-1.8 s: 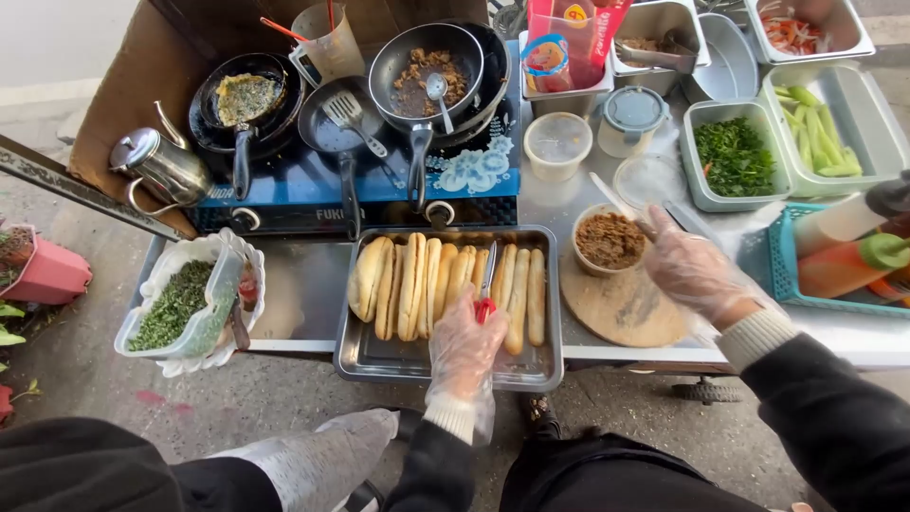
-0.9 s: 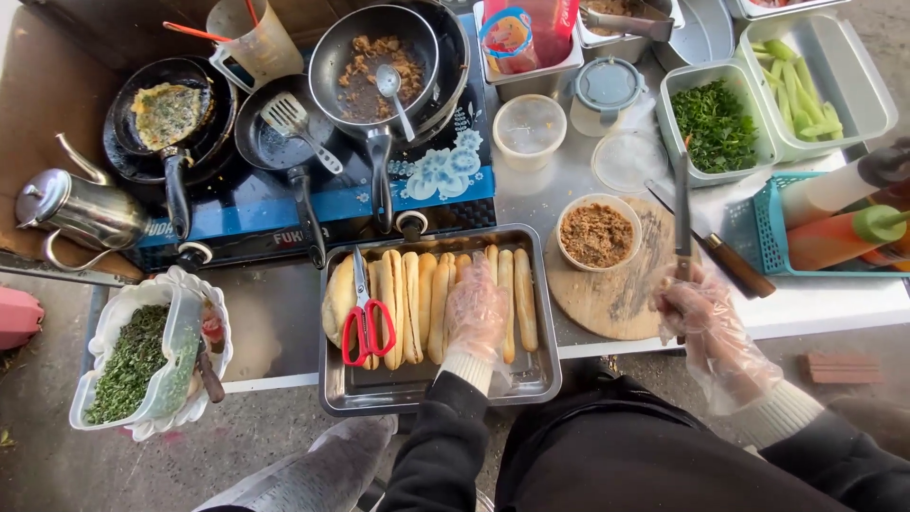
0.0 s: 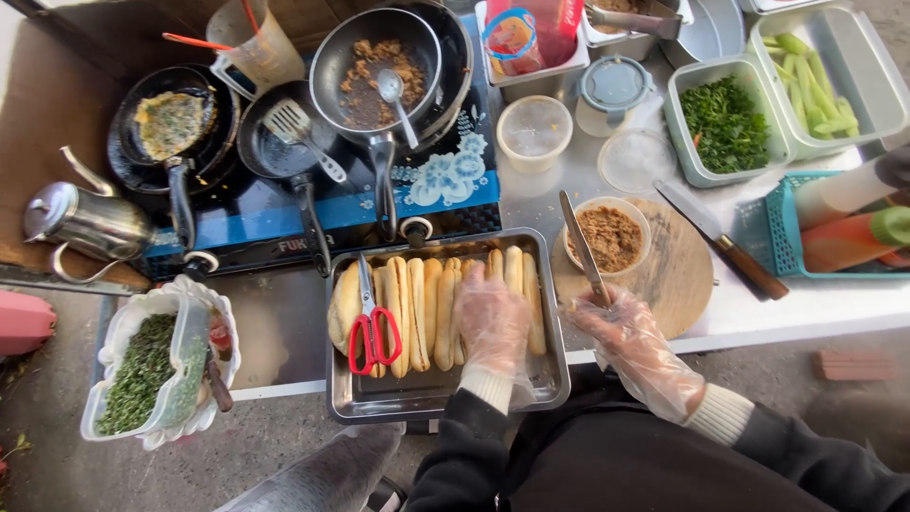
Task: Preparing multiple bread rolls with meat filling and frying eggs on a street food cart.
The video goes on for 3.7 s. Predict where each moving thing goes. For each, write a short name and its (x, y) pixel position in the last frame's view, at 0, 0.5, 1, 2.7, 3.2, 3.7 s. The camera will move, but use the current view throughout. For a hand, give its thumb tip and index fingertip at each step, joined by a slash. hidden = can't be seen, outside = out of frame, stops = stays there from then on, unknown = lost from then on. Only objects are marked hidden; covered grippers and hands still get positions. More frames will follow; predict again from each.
narrow spreading knife with wooden handle: (586, 256) (581, 235) hidden (620, 252) (628, 287) (720, 176)
slim split bread roll: (513, 284) (553, 296) (535, 300) (589, 272) (583, 243) (514, 238)
left hand: (507, 295)/(502, 282) (538, 282)/(529, 288) (514, 254)/(528, 256) (571, 227)/(590, 221) (549, 201)/(567, 191) (519, 226)/(505, 209)
right hand: (566, 315)/(570, 313) (561, 294)/(555, 286) (620, 324)/(617, 310) (681, 300)/(643, 273) (637, 314)/(625, 279) (824, 206)/(720, 193)

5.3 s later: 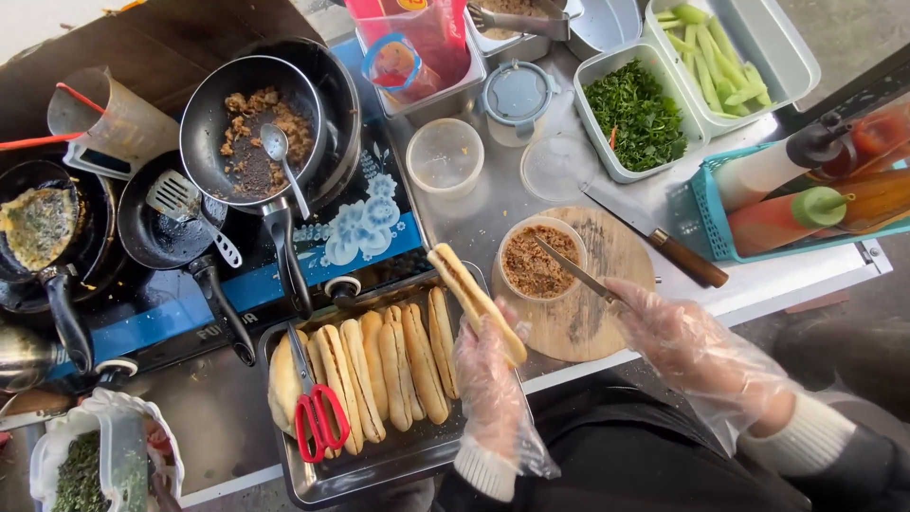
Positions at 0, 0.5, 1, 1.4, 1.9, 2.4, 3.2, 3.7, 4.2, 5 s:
narrow spreading knife with wooden handle: (590, 282) (566, 305) (574, 327) (536, 318) (500, 324) (576, 325) (581, 315) (558, 333) (544, 352) (587, 311)
slim split bread roll: (478, 303) (484, 299) (479, 296) (463, 283) (458, 258) (444, 277) (480, 292) (439, 281) (433, 272) (482, 297)
left hand: (489, 312)/(489, 295) (493, 308)/(494, 289) (485, 306)/(494, 291) (453, 294)/(471, 272) (440, 281)/(455, 247) (451, 281)/(459, 270) (480, 285)/(495, 278) (437, 281)/(452, 264) (441, 292)/(442, 259) (492, 305)/(496, 287)
right hand: (639, 301)/(607, 283) (620, 314)/(580, 306) (604, 354)/(587, 330) (564, 361)/(548, 316) (539, 360)/(499, 318) (603, 384)/(587, 337) (611, 333)/(586, 313) (602, 360)/(573, 334) (568, 397)/(542, 343) (623, 324)/(595, 310)

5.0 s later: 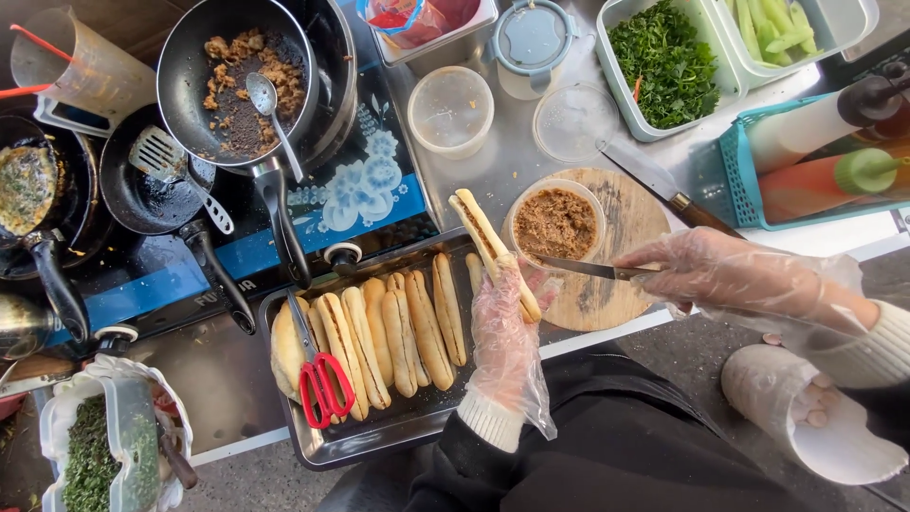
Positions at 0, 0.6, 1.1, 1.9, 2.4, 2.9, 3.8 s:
narrow spreading knife with wooden handle: (604, 272) (597, 298) (576, 318) (590, 279) (582, 308) (572, 348) (576, 216)
slim split bread roll: (495, 256) (460, 228) (445, 218) (489, 234) (469, 225) (448, 223) (472, 317)
left hand: (506, 264)/(508, 245) (466, 247)/(478, 226) (478, 248)/(466, 217) (484, 246)/(487, 231) (467, 241)/(473, 222) (455, 274)/(446, 255) (425, 344)/(413, 327)
right hand: (643, 285)/(612, 270) (640, 323)/(613, 298) (601, 365)/(576, 312) (615, 305)/(599, 275) (627, 335)/(600, 305) (566, 381)/(539, 329) (629, 257)/(601, 238)

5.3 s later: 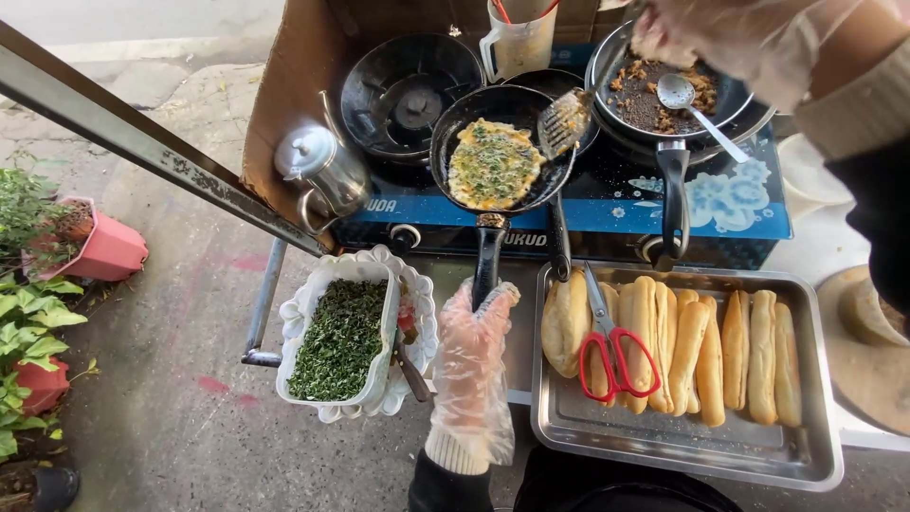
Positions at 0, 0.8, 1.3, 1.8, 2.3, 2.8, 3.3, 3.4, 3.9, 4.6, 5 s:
slim split bread roll: (788, 363) (788, 363) (788, 363) (788, 363) (788, 363) (788, 363) (805, 362) (807, 360) (790, 356) (860, 326) (845, 332)
small black frying pan: (502, 149) (482, 63) (433, 84) (421, 80) stops
herb omelette: (493, 164) (473, 26) (435, 89) (420, 81) stops
slotted metal spatula: (580, 111) (506, 30) (563, 74) (551, 124) stops
left hand: (511, 289)/(502, 285) (478, 191)/(482, 208) (442, 165)/(447, 188) (369, 231)/(368, 229) (419, 229)/(395, 224) (782, 333)/(764, 325) (805, 363)/(789, 349) (797, 337)/(781, 326) (807, 341)/(770, 339) (860, 309)/(844, 324) (857, 317)/(825, 292)
right hand: outside/(668, 2) (592, 32)/(586, 80) (687, 62)/(669, 66) (692, 216)/(667, 204) (851, 371)/(824, 331) (765, 374)/(763, 389) (817, 370)/(825, 398) (812, 373)/(815, 393) (802, 394)/(798, 399) (854, 368)/(826, 341) (850, 359)/(844, 382)

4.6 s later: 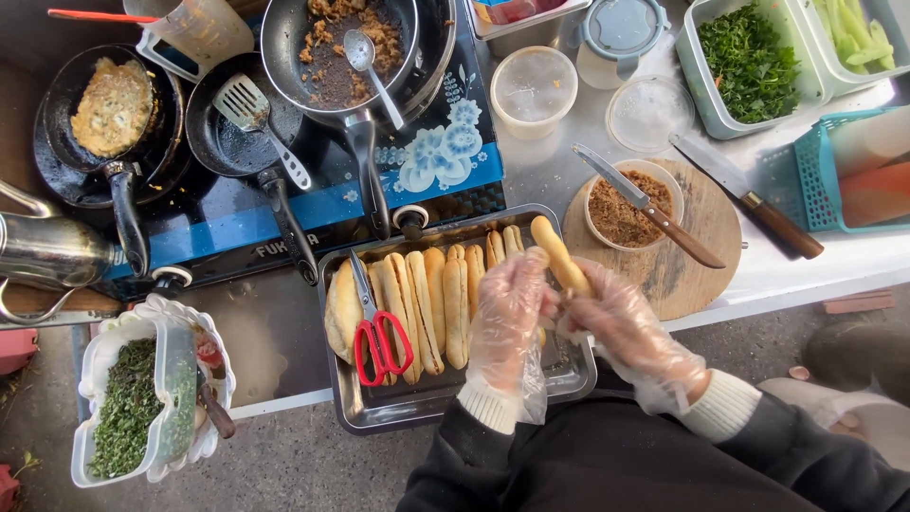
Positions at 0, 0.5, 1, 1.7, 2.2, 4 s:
narrow spreading knife with wooden handle: (647, 206) (647, 206) (647, 206) (667, 160) (686, 247) (690, 294)
slim split bread roll: (560, 260) (553, 268) (530, 288) (574, 252) (588, 230) (665, 196)
left hand: (541, 252)/(553, 260) (550, 255)/(537, 232) (514, 232)/(510, 229) (590, 225)/(584, 221) (607, 202)/(592, 201) (648, 156)/(666, 163)
right hand: (559, 303)/(543, 279) (563, 291)/(568, 310) (561, 321)/(548, 327) (657, 185)/(652, 176) (795, 252)/(717, 250) (725, 310)/(682, 260)

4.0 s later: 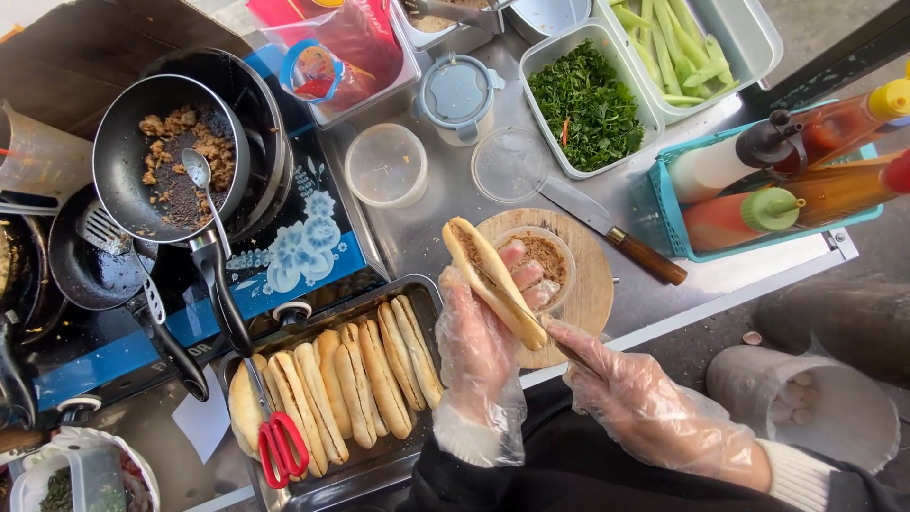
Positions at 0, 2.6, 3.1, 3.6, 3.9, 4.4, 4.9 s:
narrow spreading knife with wooden handle: (562, 348) (546, 333) (560, 317) (580, 343) (572, 318) (556, 302) (617, 311)
slim split bread roll: (493, 283) (418, 262) (478, 334) (439, 304) (433, 274) (432, 240) (430, 240)
left hand: (457, 259)/(501, 240) (379, 239)/(395, 224) (470, 303)/(474, 294) (422, 284)/(429, 264) (415, 258)/(419, 237) (414, 223)/(422, 213) (409, 224)/(418, 211)
right hand: (576, 376)/(540, 324) (602, 387)/(569, 339) (600, 341)/(569, 312) (636, 361)/(598, 334) (617, 338)/(581, 316) (620, 329)/(638, 300) (679, 370)/(641, 324)

